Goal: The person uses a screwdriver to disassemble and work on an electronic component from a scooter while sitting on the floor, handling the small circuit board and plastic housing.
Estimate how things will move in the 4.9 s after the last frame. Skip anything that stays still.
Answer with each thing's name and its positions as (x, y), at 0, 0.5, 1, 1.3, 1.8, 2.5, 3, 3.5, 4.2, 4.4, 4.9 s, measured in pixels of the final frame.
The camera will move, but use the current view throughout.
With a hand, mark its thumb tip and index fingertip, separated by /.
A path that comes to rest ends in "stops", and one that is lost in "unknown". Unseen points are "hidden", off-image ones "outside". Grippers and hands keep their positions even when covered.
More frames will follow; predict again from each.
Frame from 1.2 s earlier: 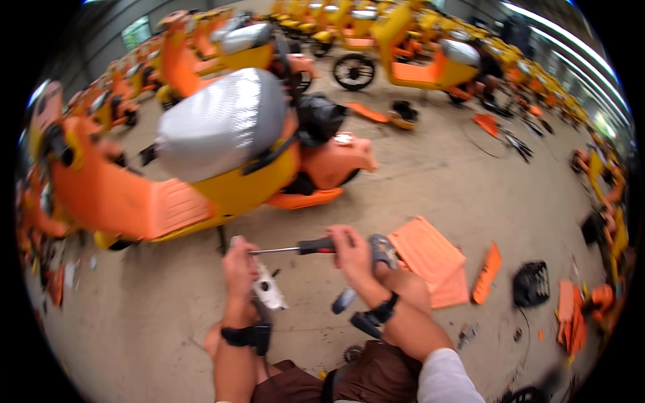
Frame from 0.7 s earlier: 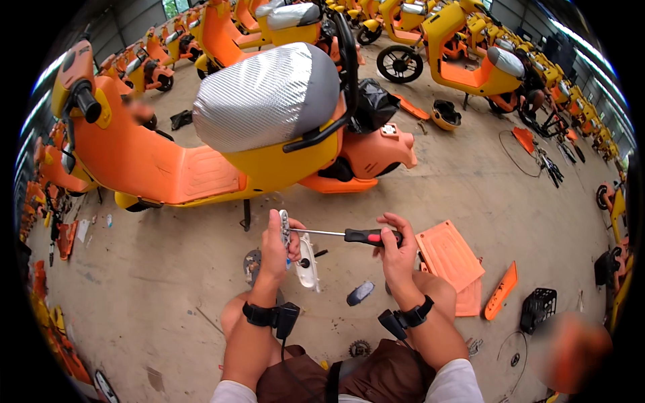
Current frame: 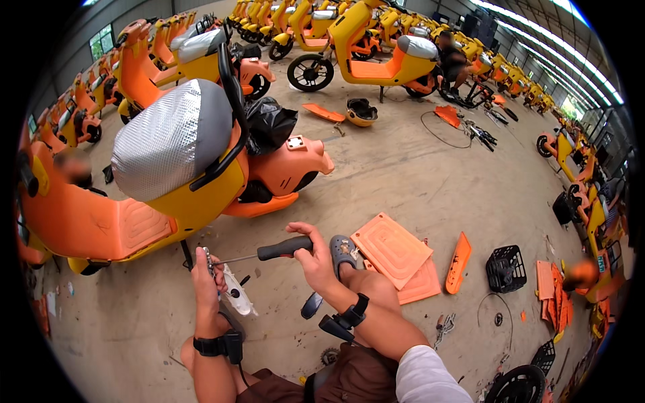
black and red screwdriver: (268, 252) (257, 259) (254, 259) (256, 261) (260, 259) (259, 261) (255, 265) (266, 263) (272, 255) (267, 258) (252, 260)
small circuit board in white housing: (210, 265) (198, 262) (195, 265) (197, 267) (200, 263) (201, 265) (197, 268) (205, 264) (213, 257) (210, 263) (193, 263)
left hand: (195, 248)/(217, 265) (185, 249)/(208, 264) (184, 253)/(205, 267) (187, 252)/(207, 267) (189, 249)/(209, 263) (188, 250)/(210, 265) (183, 252)/(208, 267) (192, 254)/(213, 267) (220, 252)/(220, 261) (219, 257)/(216, 265) (203, 257)/(206, 266)
right hand: (298, 249)/(293, 224) (282, 250)/(281, 242) (280, 247)/(278, 245) (282, 250)/(278, 246) (286, 250)/(284, 245) (282, 250)/(282, 251) (276, 257)/(279, 254) (283, 255)/(284, 260) (285, 247)/(289, 250) (283, 244)/(287, 257) (267, 258)/(275, 246)

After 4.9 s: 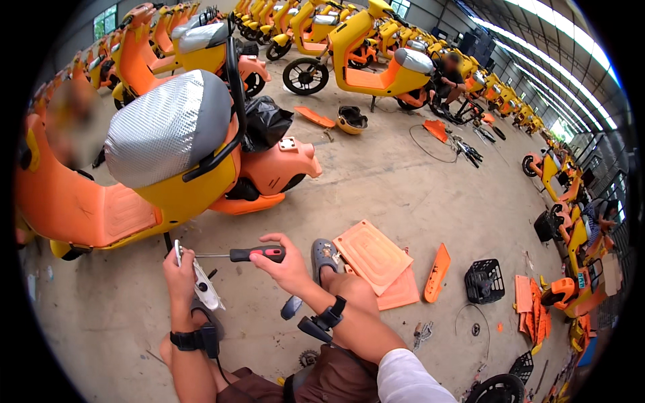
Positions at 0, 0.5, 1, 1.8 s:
black and red screwdriver: (239, 255) (232, 257) (237, 232) hidden
small circuit board in white housing: (178, 255) (172, 258) (170, 260) (220, 246)
left hand: (188, 249)/(190, 258) (183, 249)/(185, 263) (174, 248)/(182, 257) (228, 245)/(230, 247)
right hand: (254, 253)/(262, 243) (251, 246)/(256, 240) (259, 229)/(254, 239) outside

